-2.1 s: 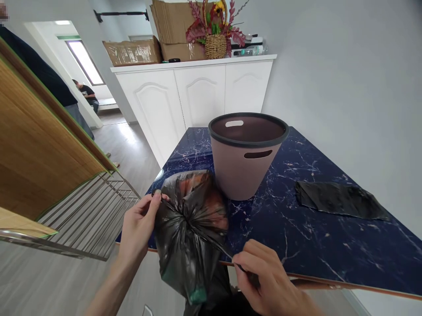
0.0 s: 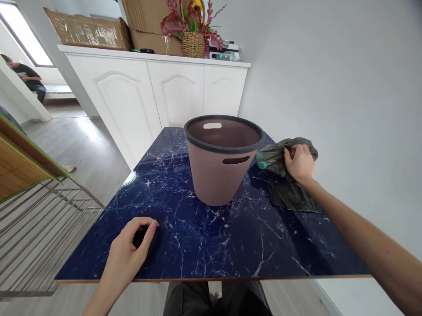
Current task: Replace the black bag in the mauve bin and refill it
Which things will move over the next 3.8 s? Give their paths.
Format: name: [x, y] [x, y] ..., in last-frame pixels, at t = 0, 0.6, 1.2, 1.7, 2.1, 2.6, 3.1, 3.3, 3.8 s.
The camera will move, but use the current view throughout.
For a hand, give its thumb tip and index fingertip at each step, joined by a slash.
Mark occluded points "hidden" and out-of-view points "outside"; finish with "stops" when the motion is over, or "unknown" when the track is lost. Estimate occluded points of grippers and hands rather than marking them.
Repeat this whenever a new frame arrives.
left hand: [157, 224]/[155, 225] [161, 223]/[156, 222] [162, 219]/[157, 220] [158, 219]/[151, 220] [161, 218]/[152, 218] [192, 208]/[178, 213] [196, 203]/[185, 208] [196, 204]/[184, 210] [198, 205]/[186, 214]
right hand: [286, 151]/[288, 152] [268, 210]/[264, 209] [271, 215]/[264, 217] [272, 214]/[265, 216] [272, 214]/[265, 215] [271, 213]/[262, 213] [273, 213]/[263, 205] [277, 212]/[274, 198] [295, 208]/[290, 196]

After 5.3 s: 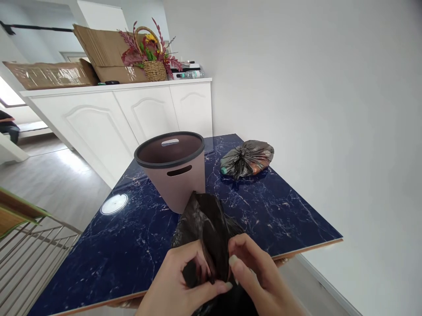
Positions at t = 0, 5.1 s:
new black bin liner: [208, 241] [181, 164]
left hand: [232, 281]/[213, 282] [152, 142]/[145, 145]
right hand: [228, 256]/[224, 264] [158, 153]/[165, 149]

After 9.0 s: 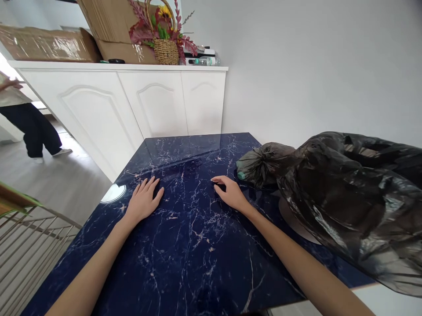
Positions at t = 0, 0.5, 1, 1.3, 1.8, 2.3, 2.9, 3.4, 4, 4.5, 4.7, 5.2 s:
filled black trash bag: [262, 164] [262, 164] [262, 164] [262, 164] [262, 164] [262, 163] [240, 165] [195, 185] [192, 187] [189, 184] [191, 185] [189, 187]
left hand: [164, 189]/[160, 180] [163, 190]/[161, 181] [163, 191]/[161, 181] [164, 190]/[161, 181] [163, 191]/[161, 181] [163, 192]/[160, 182] [163, 192]/[161, 183] [174, 189]/[175, 180] [176, 194]/[182, 192] [151, 188]/[153, 183] [163, 189]/[170, 185] [171, 191]/[170, 206]
right hand: [215, 185]/[211, 181] [217, 186]/[211, 181] [219, 185]/[213, 179] [220, 185]/[213, 178] [222, 183]/[214, 175] [244, 168]/[248, 160] [222, 179]/[220, 170] [204, 199]/[192, 188] [206, 195]/[200, 191] [220, 185]/[213, 185] [218, 190]/[214, 193] [214, 199]/[210, 204]

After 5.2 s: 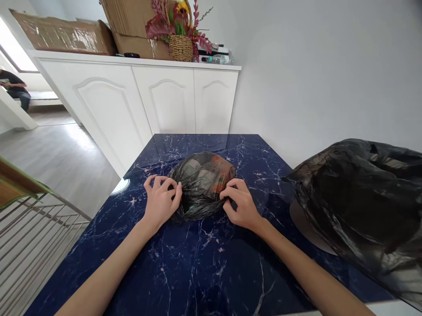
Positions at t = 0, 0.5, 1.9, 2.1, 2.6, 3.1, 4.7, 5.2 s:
clear bottle with teal cap: hidden [194, 207] [191, 205] [188, 198] [179, 180] [161, 182] [115, 180] [133, 192]
left hand: [182, 186]/[180, 202] [184, 192]/[190, 184] [199, 207]/[184, 209] [195, 198]/[181, 205] [175, 179]/[169, 180] [125, 164]/[118, 170] [133, 191]/[106, 185] [193, 204]/[196, 194]
right hand: [226, 198]/[222, 203] [211, 203]/[209, 204] [211, 205]/[221, 218] [212, 201]/[221, 215] [218, 193]/[213, 191] [221, 190]/[216, 184] [219, 193]/[213, 184] [219, 194]/[212, 183]

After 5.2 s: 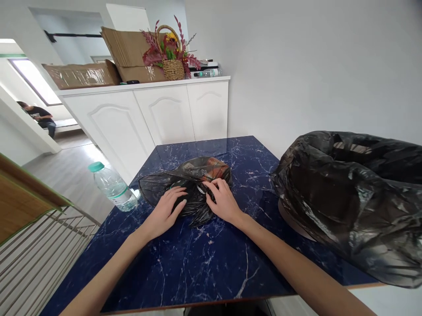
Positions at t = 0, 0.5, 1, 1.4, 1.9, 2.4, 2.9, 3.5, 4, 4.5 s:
filled black trash bag: [189, 186] [191, 186] [194, 185] [189, 188] [188, 189] [188, 189] [189, 188] [194, 179] [204, 176] [194, 187]
clear bottle with teal cap: hidden hidden [174, 179] [150, 207] [89, 221] [95, 206] stops
orange soda can: hidden [203, 187] [203, 187] [203, 187] [203, 187] [203, 187] [203, 187] [206, 185] [196, 193] [95, 257]
left hand: [184, 204]/[188, 195] [177, 187]/[169, 179] [176, 181]/[167, 181] [144, 196]/[124, 205] [75, 197]/[59, 205] [87, 182]/[72, 194] [101, 203]/[90, 208] [212, 188]/[200, 172] [197, 198]/[181, 182] [103, 248]/[81, 250]
right hand: [209, 194]/[202, 184] [212, 192]/[206, 178] [213, 191]/[207, 178] [213, 192]/[208, 178] [212, 193]/[208, 180] [213, 193]/[209, 180] [213, 193]/[209, 179] [224, 188]/[223, 167] [229, 187]/[228, 169] [228, 189]/[227, 172]

